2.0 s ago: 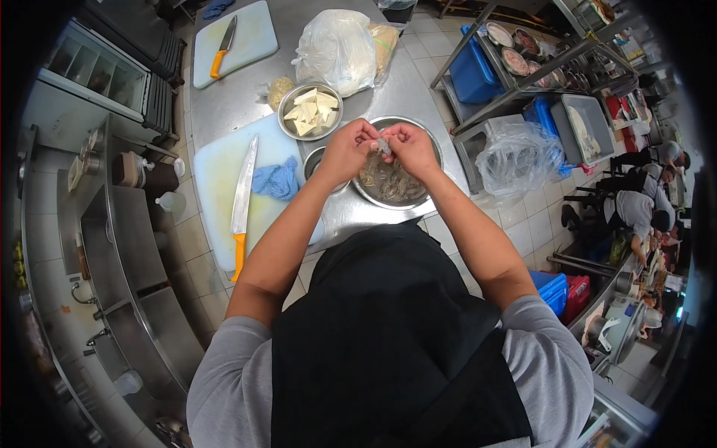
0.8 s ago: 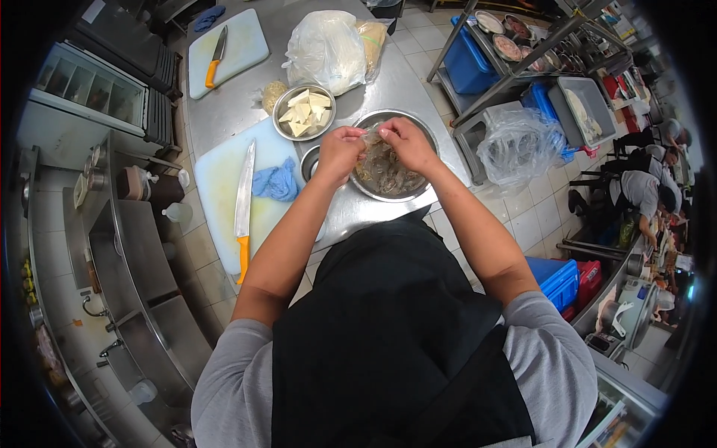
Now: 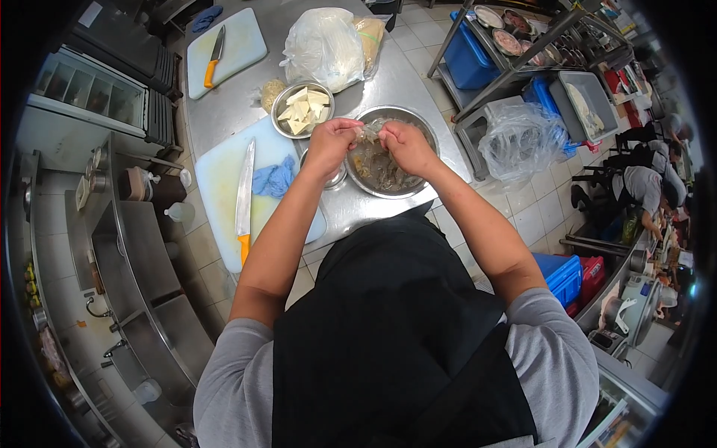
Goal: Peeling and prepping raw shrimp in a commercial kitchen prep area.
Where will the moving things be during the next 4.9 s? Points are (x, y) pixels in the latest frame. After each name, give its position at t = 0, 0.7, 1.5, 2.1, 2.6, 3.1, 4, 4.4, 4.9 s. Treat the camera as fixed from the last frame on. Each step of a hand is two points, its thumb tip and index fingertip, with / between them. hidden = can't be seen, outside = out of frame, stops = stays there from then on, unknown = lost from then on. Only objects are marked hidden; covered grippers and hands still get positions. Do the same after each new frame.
raw grey shrimp: (369, 132) (372, 130) (387, 135) (379, 138) (368, 134) (328, 168) hidden hidden hidden
raw grey shrimp: hidden hidden hidden hidden hidden hidden (386, 129) (374, 132) (372, 137)
left hand: (359, 130)/(363, 127) (372, 135)/(370, 127) (377, 143)/(378, 138) (369, 156)/(372, 154) (373, 143)/(373, 126) (326, 164)/(327, 157) (381, 138)/(383, 125) (363, 135)/(364, 127) (360, 138)/(362, 135)
right hand: (382, 134)/(386, 143) (376, 136)/(379, 127) (396, 135)/(392, 127) (391, 143)/(389, 142) (373, 133)/(376, 143) (388, 176)/(380, 176) (402, 129)/(399, 126) (407, 137)/(404, 129) (376, 141)/(376, 137)

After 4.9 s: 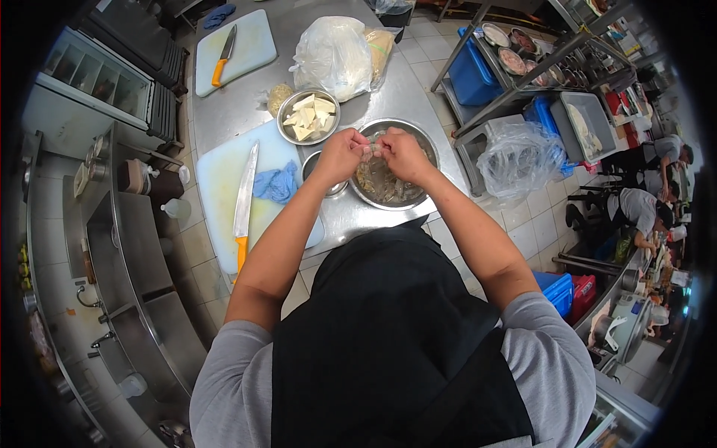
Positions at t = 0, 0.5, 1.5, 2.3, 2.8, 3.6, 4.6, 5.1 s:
raw grey shrimp: (374, 148) (371, 148) (377, 140) (327, 170) hidden hidden hidden hidden
left hand: (363, 148)/(365, 145) (365, 146)/(366, 141) (369, 143)/(372, 135) (325, 166)/(327, 161) (371, 152)/(370, 153) (378, 154)/(377, 152) (375, 153)/(377, 145) (370, 144)/(370, 138)
right hand: (378, 152)/(379, 149) (376, 155)/(374, 144) (390, 135)/(390, 136) (390, 148)/(388, 140) (383, 151)/(386, 146) (391, 157)/(388, 153) (384, 147)/(388, 148) (377, 143)/(375, 138)

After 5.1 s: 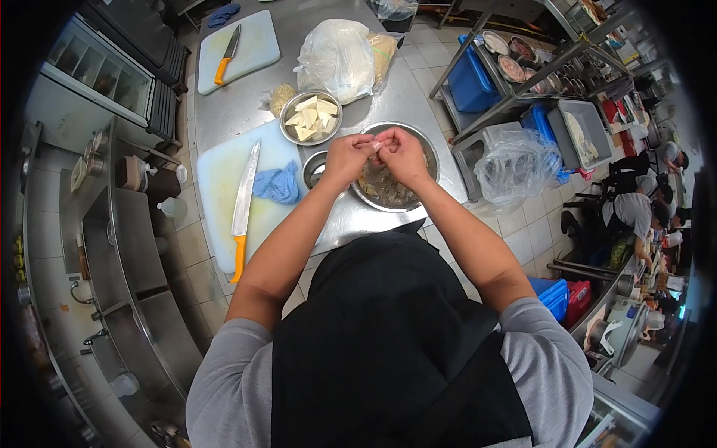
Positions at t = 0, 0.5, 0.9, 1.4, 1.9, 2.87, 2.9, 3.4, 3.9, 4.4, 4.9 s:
raw grey shrimp: (375, 146) (364, 146) (364, 146) (366, 144) (325, 153) hidden hidden hidden hidden hidden hidden
left hand: (372, 147)/(372, 141) (361, 147)/(365, 139) (357, 149)/(364, 140) (358, 144)/(363, 136) (328, 156)/(329, 146) (368, 187)/(368, 185) (368, 187)/(368, 186) (368, 173)/(369, 172) (381, 164)/(376, 162) (368, 164)/(367, 162) (368, 155)/(365, 149)
right hand: (379, 146)/(377, 141) (373, 147)/(377, 152) (374, 145)/(380, 152) (385, 140)/(391, 147) (410, 154)/(409, 146) (397, 181)/(394, 175) (397, 179)/(395, 174) (394, 182)/(401, 173) (384, 169)/(389, 160) (386, 165)/(385, 162) (381, 161)/(376, 153)

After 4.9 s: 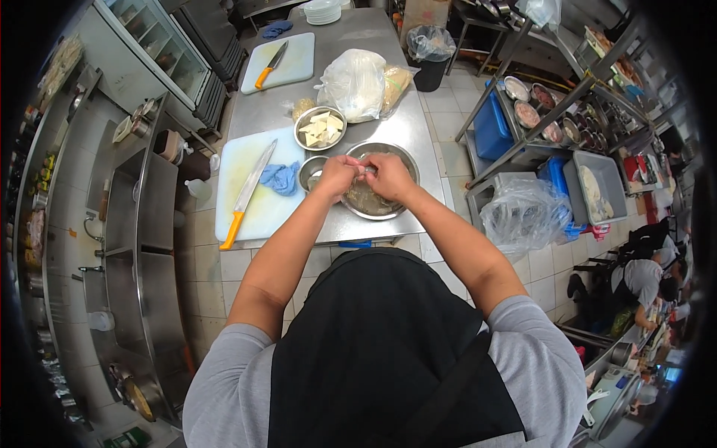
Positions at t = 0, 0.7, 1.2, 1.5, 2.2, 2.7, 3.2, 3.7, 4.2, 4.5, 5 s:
raw grey shrimp: (364, 170) (370, 160) (375, 160) (375, 164) (375, 168) (376, 166) (371, 168) (367, 166) (322, 172) hidden hidden
left hand: (361, 169)/(360, 163) (370, 161)/(368, 157) (373, 160)/(370, 156) (375, 161)/(373, 159) (374, 169)/(372, 161) (376, 165)/(376, 161) (367, 169)/(368, 164) (360, 168)/(364, 162) (324, 168)/(321, 163) (359, 197)/(355, 194) (358, 196)/(358, 194)
right hand: (368, 174)/(365, 166) (374, 162)/(376, 162) (380, 160)/(380, 160) (381, 162)/(383, 161) (380, 162)/(380, 163) (380, 161)/(382, 157) (382, 162)/(383, 167) (377, 167)/(380, 176) (396, 173)/(392, 167) (374, 196)/(373, 195) (385, 195)/(383, 191)

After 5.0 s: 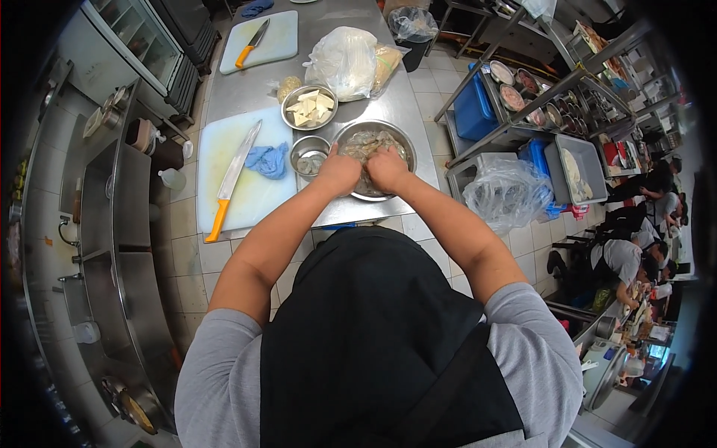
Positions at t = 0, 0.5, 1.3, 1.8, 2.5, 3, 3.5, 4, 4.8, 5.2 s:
raw grey shrimp: hidden (371, 145) (361, 143) (363, 145) (363, 160) (355, 136) (360, 138) (370, 140) (367, 140) (363, 139)
left hand: (349, 176)/(349, 174) (370, 155)/(367, 147) (361, 146)/(361, 137) (361, 147)/(356, 145) (356, 165)/(357, 163) (355, 136)/(354, 136) (354, 141)/(353, 137) (368, 140)/(369, 136) (363, 138)/(360, 137) (358, 140)/(359, 136)
right hand: (376, 174)/(374, 170) (376, 144)/(376, 138) (368, 151)/(366, 142) (376, 146)/(371, 143) (379, 173)/(378, 171) (371, 153)/(373, 150) (371, 147)/(370, 139) (378, 136)/(378, 134) stops

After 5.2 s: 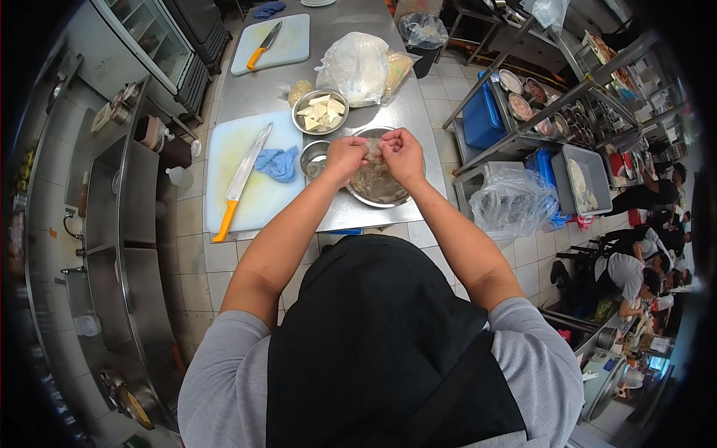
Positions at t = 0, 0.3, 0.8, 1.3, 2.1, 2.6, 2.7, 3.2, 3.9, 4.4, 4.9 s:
raw grey shrimp: (373, 147) (371, 149) (348, 149) hidden hidden hidden hidden hidden hidden hidden hidden
raw grey shrimp: hidden hidden hidden hidden (382, 152) (366, 145) (370, 144) (376, 151) stops
left hand: (368, 147)/(369, 143) (366, 149)/(368, 143) (346, 151)/(347, 146) (360, 182)/(360, 175) (378, 152)/(375, 147) (360, 149)/(357, 145) (363, 148)/(359, 144) (375, 155)/(374, 150) (372, 149)/(373, 142) (375, 152)/(374, 145) (377, 149)/(378, 143)
right hand: (382, 144)/(382, 140) (383, 143)/(382, 145) (393, 154)/(394, 161) (377, 184)/(377, 182) (384, 158)/(388, 153) (393, 157)/(389, 149) (384, 154)/(380, 142) (383, 149)/(384, 148) stops

